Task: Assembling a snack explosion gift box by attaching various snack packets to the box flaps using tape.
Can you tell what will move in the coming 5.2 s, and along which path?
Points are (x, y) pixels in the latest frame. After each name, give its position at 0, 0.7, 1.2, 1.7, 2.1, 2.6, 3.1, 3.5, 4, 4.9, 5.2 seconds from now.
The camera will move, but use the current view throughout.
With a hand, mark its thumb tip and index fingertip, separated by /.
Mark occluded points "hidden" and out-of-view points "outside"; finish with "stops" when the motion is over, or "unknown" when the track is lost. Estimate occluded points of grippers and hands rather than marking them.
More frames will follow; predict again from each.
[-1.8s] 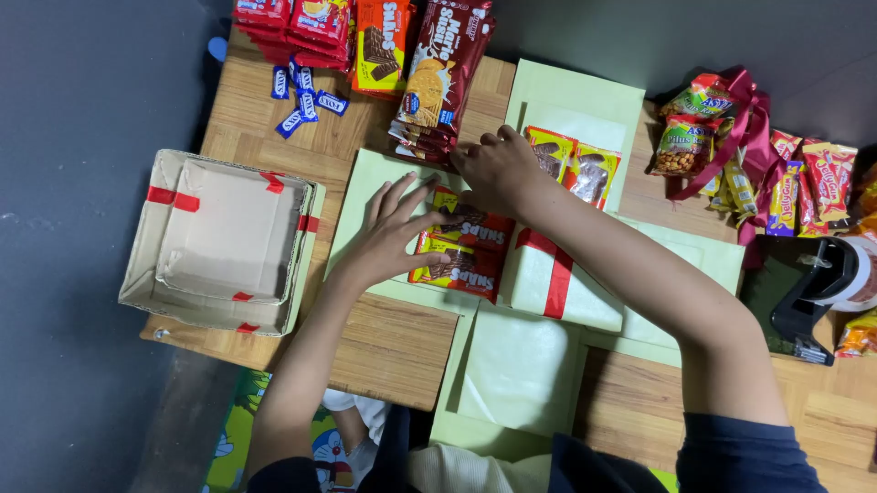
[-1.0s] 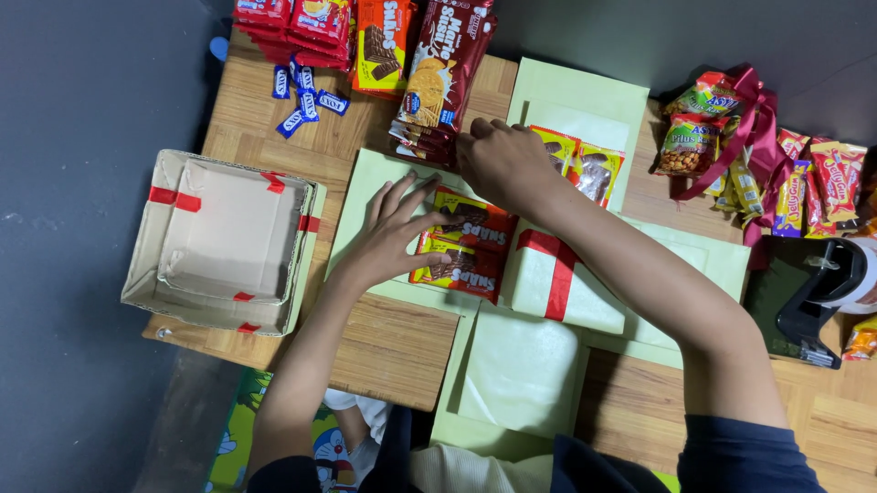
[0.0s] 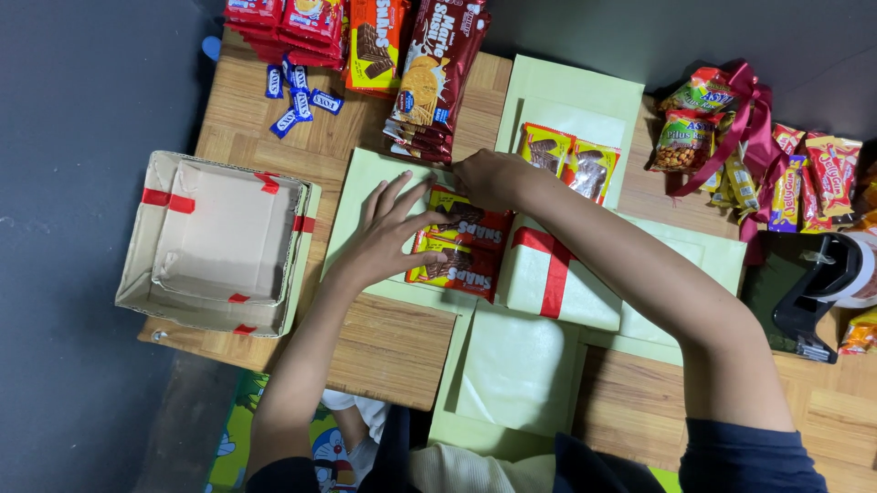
left hand: (446, 254)/(442, 225) (447, 250)/(443, 221) (440, 216)/(437, 190) (446, 229)/(449, 199) (443, 272)/(450, 223) (448, 274)/(455, 236) (447, 276)/(446, 254) (448, 275)/(454, 238) (451, 271)/(456, 241) (423, 221)/(436, 200) (417, 210)/(429, 195)
right hand: (468, 186)/(469, 192) (472, 187)/(465, 187) (468, 189)/(467, 187) (462, 187)/(461, 182) (457, 184)/(469, 189) (460, 209)/(460, 172) (458, 210)/(461, 174) (459, 210)/(462, 174) (458, 206)/(463, 175) (667, 222)/(650, 210) (675, 314)/(664, 299)

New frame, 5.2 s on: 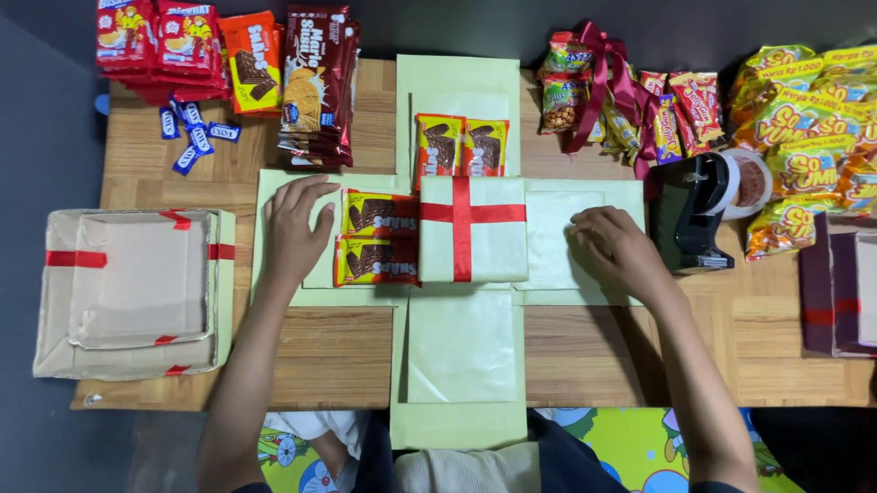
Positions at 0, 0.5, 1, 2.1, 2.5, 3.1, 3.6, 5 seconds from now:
strip of clear tape: hidden hidden hidden (738, 240) (744, 240) (738, 258) (729, 275) (451, 352)
right hand: (584, 243)/(573, 232) (595, 254)/(587, 252) (772, 223)/(743, 232) (753, 232)/(733, 215) (760, 231)/(742, 211) (744, 268)/(748, 286) (729, 272)/(741, 291) (471, 358)/(467, 359)

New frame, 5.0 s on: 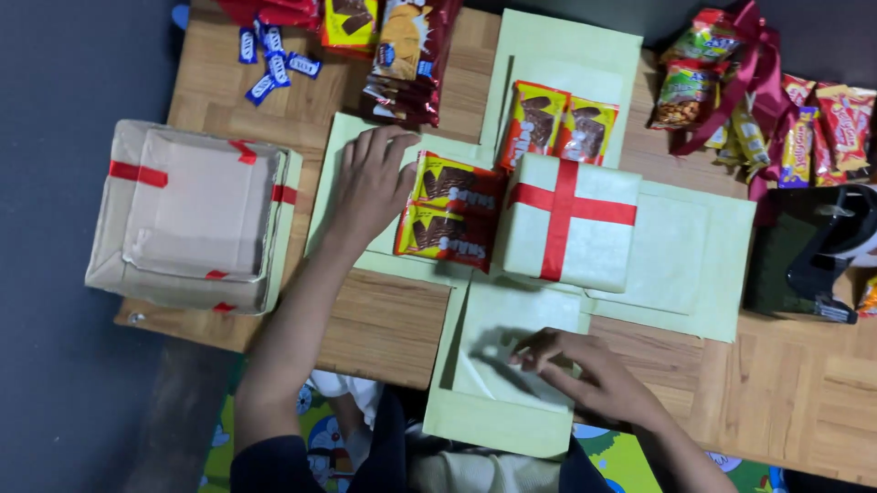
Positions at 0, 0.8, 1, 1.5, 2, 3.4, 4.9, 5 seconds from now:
strip of clear tape: (515, 359) (421, 289) (417, 289) (418, 288) (418, 288) (432, 253) stops
left hand: (410, 164)/(417, 142) (425, 172)/(415, 143) (429, 178)/(415, 144) (431, 191)/(415, 148) (432, 224)/(413, 148) (436, 246)/(424, 148) stops
right hand: (536, 370)/(533, 370) (437, 312)/(425, 315) (438, 312)/(426, 313) (435, 304)/(424, 307) (438, 298)/(428, 302) (440, 282)/(424, 260) (440, 283)/(428, 261) (442, 283)/(430, 264)

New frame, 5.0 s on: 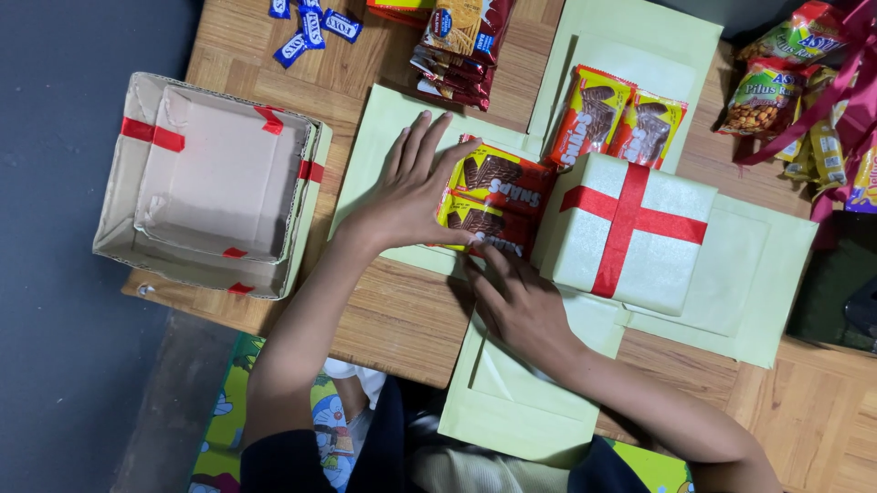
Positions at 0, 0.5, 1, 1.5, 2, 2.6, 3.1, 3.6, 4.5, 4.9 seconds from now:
left hand: (473, 245)/(473, 140) (480, 227)/(464, 128) (427, 210)/(419, 181) (453, 272)/(433, 230) (454, 265)/(435, 245) (453, 265)/(431, 251) (451, 263)/(429, 254) (448, 260)/(431, 252) (451, 262)/(440, 261) (448, 256)/(440, 261)

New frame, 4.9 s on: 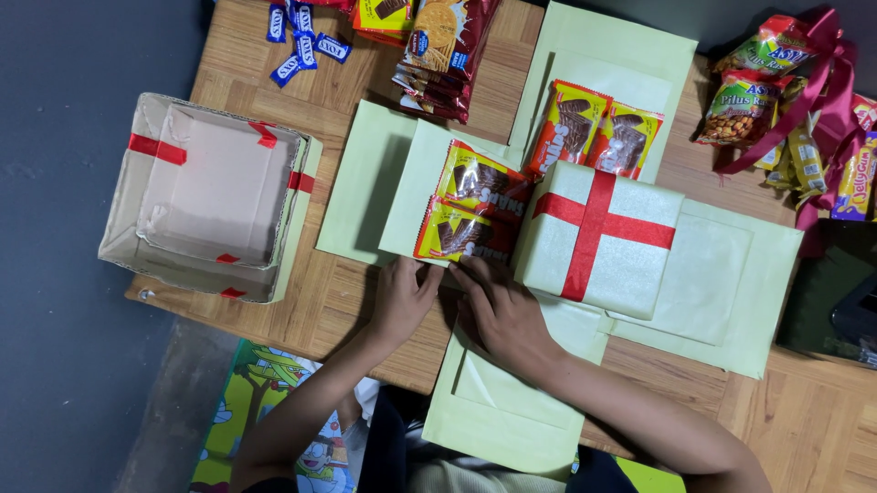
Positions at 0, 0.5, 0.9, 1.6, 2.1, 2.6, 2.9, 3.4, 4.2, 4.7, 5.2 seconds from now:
left hand: (437, 263)/(429, 268) (443, 270)/(429, 270) (447, 272)/(429, 275) (448, 279)/(429, 276) (452, 275)/(435, 263) (444, 274)/(442, 248) (442, 272)/(442, 257) (426, 270)/(424, 300) (439, 234)/(470, 217) (468, 220)/(473, 185) (486, 213)/(486, 155)
right hand: (465, 301)/(453, 266) (467, 298)/(453, 266) (467, 299)/(453, 266) (468, 300)/(454, 266) (467, 301)/(454, 266) (468, 299)/(456, 268) (469, 300)/(453, 267) (471, 308)/(466, 279) (577, 344)/(567, 340) stops

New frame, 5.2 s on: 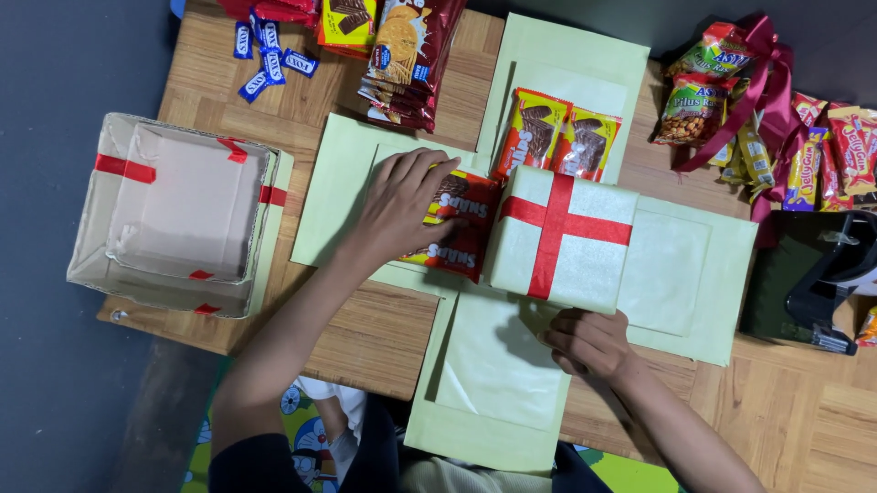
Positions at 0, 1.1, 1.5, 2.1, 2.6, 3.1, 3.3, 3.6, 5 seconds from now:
left hand: (459, 218)/(455, 161) (446, 214)/(455, 172) (499, 163)/(504, 136) (504, 169)/(505, 138) (506, 169)/(504, 143) (507, 172)/(507, 142) (506, 170)/(507, 140) (447, 89)/(440, 110) (327, 29)/(328, 18)
right hand: (551, 336)/(540, 339) (612, 181)/(612, 155) (606, 177)/(601, 163) (610, 181)/(604, 167) (613, 183)/(606, 172) (621, 183)/(611, 177) (614, 183)/(610, 174) (613, 180)/(616, 163) (617, 177)/(609, 156)

